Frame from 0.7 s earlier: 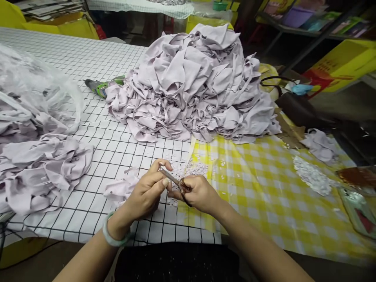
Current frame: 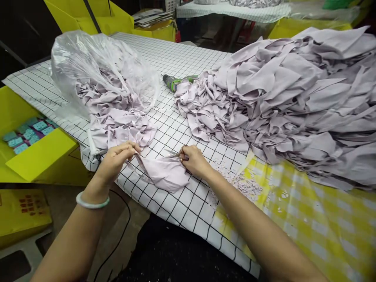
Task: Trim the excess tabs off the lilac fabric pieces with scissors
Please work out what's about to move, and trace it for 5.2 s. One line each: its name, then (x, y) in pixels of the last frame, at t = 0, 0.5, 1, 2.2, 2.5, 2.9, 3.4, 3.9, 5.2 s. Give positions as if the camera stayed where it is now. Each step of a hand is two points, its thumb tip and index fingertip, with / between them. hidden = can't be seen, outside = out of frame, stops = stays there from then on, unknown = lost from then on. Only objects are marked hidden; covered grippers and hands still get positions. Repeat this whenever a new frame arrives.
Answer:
metal scissors with brown handles: (180, 155) (175, 177) (179, 150) (200, 173) (182, 168) (185, 177) (185, 174) (201, 180) (211, 189)
lilac fabric piece: (164, 172) (161, 162) (159, 178) (171, 167) (163, 176) (168, 174) (170, 183) (166, 179) (171, 170)
left hand: (137, 151)/(135, 157) (175, 159)/(175, 166) (151, 164)/(154, 166) (155, 160)/(160, 171) (160, 161)/(165, 173) (168, 168)/(179, 176) (173, 158)/(183, 169) (185, 167)/(190, 181) (205, 178)/(211, 188)
right hand: (181, 160)/(185, 159) (169, 175)/(172, 177) (162, 159)/(168, 157) (185, 165)/(188, 168) (168, 173)/(169, 167) (166, 180)/(167, 173) (168, 176)/(174, 168) (188, 194)/(201, 193) (197, 198)/(220, 205)

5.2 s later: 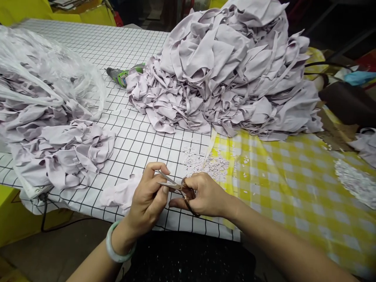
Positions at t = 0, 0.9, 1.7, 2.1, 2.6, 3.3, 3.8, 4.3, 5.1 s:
metal scissors with brown handles: (181, 188) (215, 175) (246, 39) (160, 128) (155, 151) (140, 131) (140, 157) (171, 185) (178, 185)
lilac fabric piece: (125, 193) (138, 189) (178, 8) hidden hidden hidden hidden hidden hidden
lilac fabric piece: hidden hidden hidden hidden (84, 150) (135, 174) (134, 196) (141, 183) (140, 177)
left hand: (167, 184)/(176, 193) (176, 175)/(180, 186) (161, 17)/(153, 18) (164, 134)/(169, 128) (92, 141)/(94, 140) (111, 178)/(119, 183) (119, 180)/(130, 192) (146, 173)/(156, 187) (163, 179)/(171, 191)
right hand: (168, 205)/(193, 201) (207, 183)/(227, 191) (214, 35)/(208, 49) (156, 145)/(153, 142) (144, 164)/(155, 152) (126, 150)/(137, 143) (120, 178)/(132, 169) (159, 203)/(177, 190) (164, 202)/(187, 198)

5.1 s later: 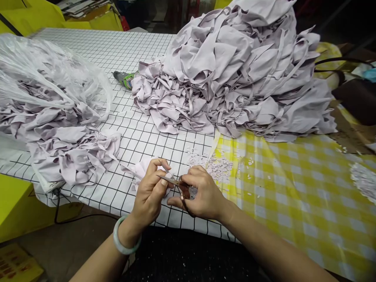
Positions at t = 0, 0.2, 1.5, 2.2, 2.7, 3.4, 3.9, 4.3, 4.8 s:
metal scissors with brown handles: (179, 184) (180, 184) (138, 174) (126, 157) (159, 182) (171, 181) (182, 179) (224, 168) (228, 150)
lilac fabric piece: (143, 175) (144, 175) (143, 200) (123, 201) (140, 199) (132, 190) (138, 184) (156, 186) (225, 99)
left hand: (164, 178)/(172, 190) (166, 177)/(174, 189) (116, 183)/(113, 189) (107, 182)/(121, 191) (133, 174)/(143, 187) (155, 177)/(163, 188) (169, 172)/(176, 182) (162, 185)/(156, 174) (222, 90)/(222, 85)
right hand: (166, 200)/(188, 197) (167, 198)/(190, 197) (135, 179)/(138, 176) (111, 173)/(120, 169) (145, 198)/(165, 191) (158, 195)/(181, 194) (169, 185)/(189, 192) (208, 172)/(224, 163) (206, 146)/(222, 128)

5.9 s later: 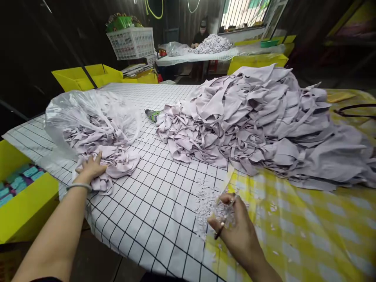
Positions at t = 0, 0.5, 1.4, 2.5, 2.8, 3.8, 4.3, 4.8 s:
metal scissors with brown handles: (226, 214) (212, 228) (191, 159) (182, 184) (199, 193) (174, 184) (170, 180) (186, 201)
small heap of lilac fabric pieces: (109, 166) (157, 176) (140, 172) (118, 173) stops
lilac fabric piece: hidden hidden hidden (150, 166) (154, 181) (156, 199) (155, 211) (159, 207)
left hand: (119, 160)/(110, 156) (166, 173)/(167, 173) (160, 180)/(165, 165) (155, 154)/(158, 153) (159, 216)/(166, 218) (166, 176)/(164, 180) (156, 200)/(158, 212) unknown
right hand: (209, 212)/(220, 199) (198, 229)/(207, 216) (181, 158)/(188, 160) (172, 193)/(178, 185) (184, 195)/(193, 190) (164, 187)/(173, 180) (154, 187)/(162, 185) (168, 214)/(183, 207)

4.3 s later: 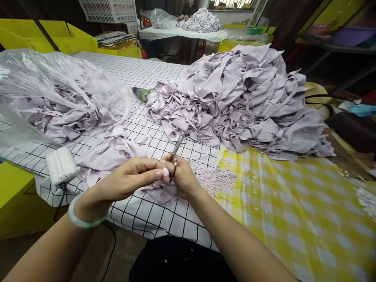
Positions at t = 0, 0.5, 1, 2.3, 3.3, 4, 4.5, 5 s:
metal scissors with brown handles: (175, 157) (189, 176) (213, 197) (222, 200) (173, 173) (198, 174) (214, 199) (217, 200)
lilac fabric piece: (163, 186) (166, 183) (170, 179) (178, 180) (163, 190) (178, 194) (177, 185) (179, 186)
right hand: (159, 163)/(164, 163) (174, 189)/(186, 182) (199, 207)/(220, 212) (210, 200)/(228, 217) (162, 179)/(165, 174) (180, 181)/(180, 177) (199, 212)/(221, 216) (203, 206)/(223, 217)

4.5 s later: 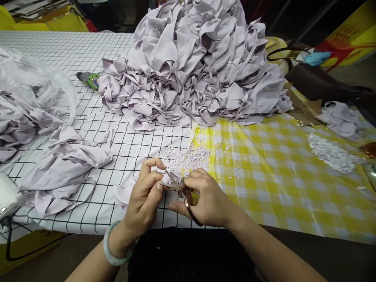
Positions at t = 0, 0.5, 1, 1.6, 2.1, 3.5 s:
metal scissors with brown handles: (181, 188) (184, 188) (191, 187) (132, 197) outside hidden
lilac fabric piece: (129, 190) (133, 190) (137, 188) (122, 203) outside hidden
left hand: (161, 180)/(166, 194) (167, 182)/(175, 192) (176, 180)/(181, 193) (122, 195)/(127, 189) (187, 59)/(182, 29) unknown
right hand: (165, 208)/(190, 203) (168, 201)/(192, 203) (178, 193)/(202, 202) (136, 203)/(135, 195) outside unknown

